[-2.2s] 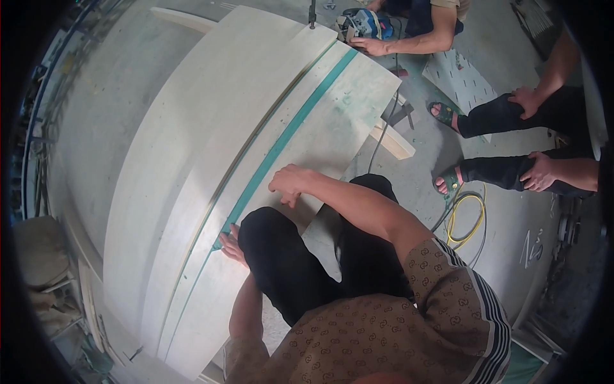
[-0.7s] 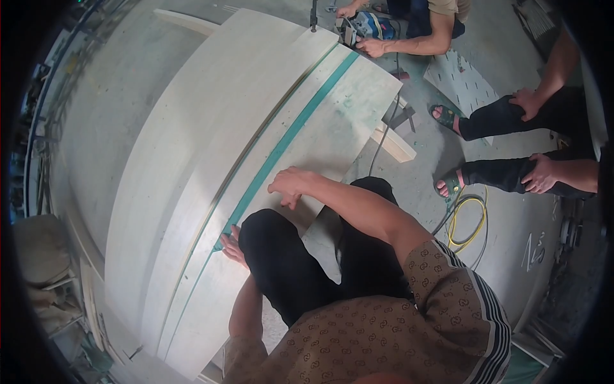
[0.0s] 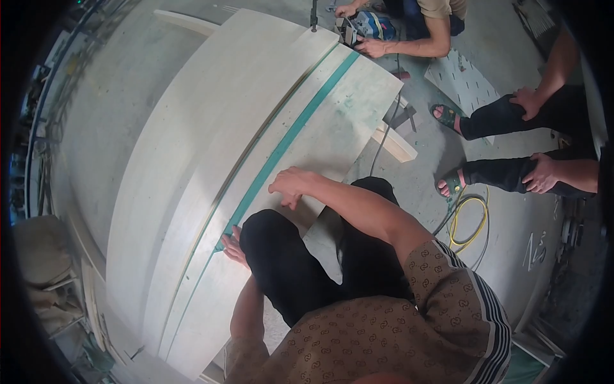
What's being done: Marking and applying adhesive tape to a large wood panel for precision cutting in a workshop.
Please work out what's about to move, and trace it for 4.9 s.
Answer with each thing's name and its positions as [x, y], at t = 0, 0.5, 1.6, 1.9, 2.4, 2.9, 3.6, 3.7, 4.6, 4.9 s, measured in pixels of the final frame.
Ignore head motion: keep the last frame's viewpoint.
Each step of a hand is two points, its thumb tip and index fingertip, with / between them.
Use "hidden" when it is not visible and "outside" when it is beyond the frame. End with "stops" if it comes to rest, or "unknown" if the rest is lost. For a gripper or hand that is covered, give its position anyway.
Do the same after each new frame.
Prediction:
right hand: [290, 208]/[279, 193] [290, 208]/[279, 192] [288, 204]/[282, 193] [287, 203]/[282, 193] [287, 204]/[281, 193] [286, 205]/[280, 194] [288, 204]/[276, 192] [299, 197]/[285, 182] [288, 177]/[273, 167] [285, 172]/[275, 163]

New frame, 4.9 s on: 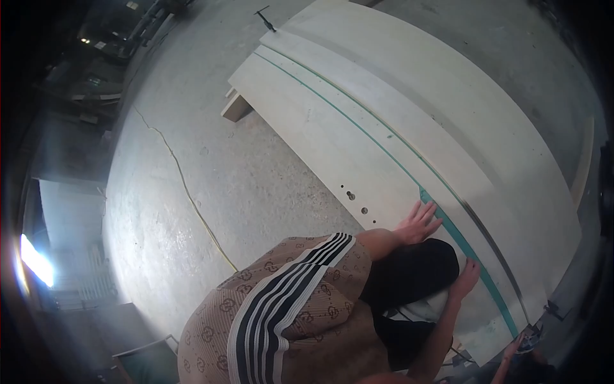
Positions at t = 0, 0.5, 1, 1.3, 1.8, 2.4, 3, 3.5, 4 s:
left hand: [431, 233]/[441, 218] [428, 234]/[440, 220] [425, 235]/[437, 219] [421, 231]/[434, 216] [415, 223]/[432, 213] [419, 229]/[433, 220] [429, 234]/[439, 218] [425, 234]/[438, 220] [420, 230]/[433, 215]

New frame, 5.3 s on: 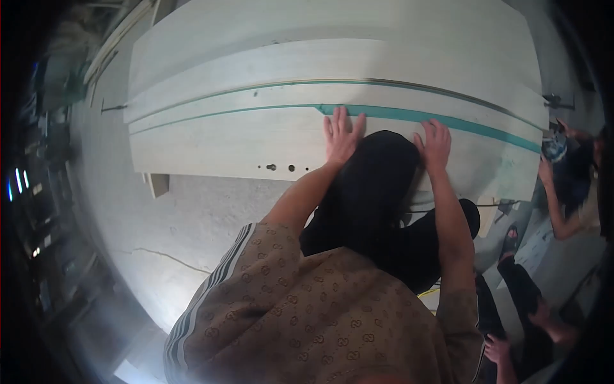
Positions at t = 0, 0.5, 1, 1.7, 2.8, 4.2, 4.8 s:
left hand: [357, 133]/[361, 113] [360, 133]/[365, 113] [373, 140]/[364, 112] [291, 283]/[298, 284] [278, 313]/[278, 290] [209, 280]/[207, 268] [214, 283]/[211, 272]
right hand: [416, 134]/[424, 122] [418, 134]/[426, 122] [412, 146]/[419, 128] [357, 338]/[375, 310] [308, 368]/[321, 349] [246, 313]/[266, 310] [254, 317]/[268, 318]

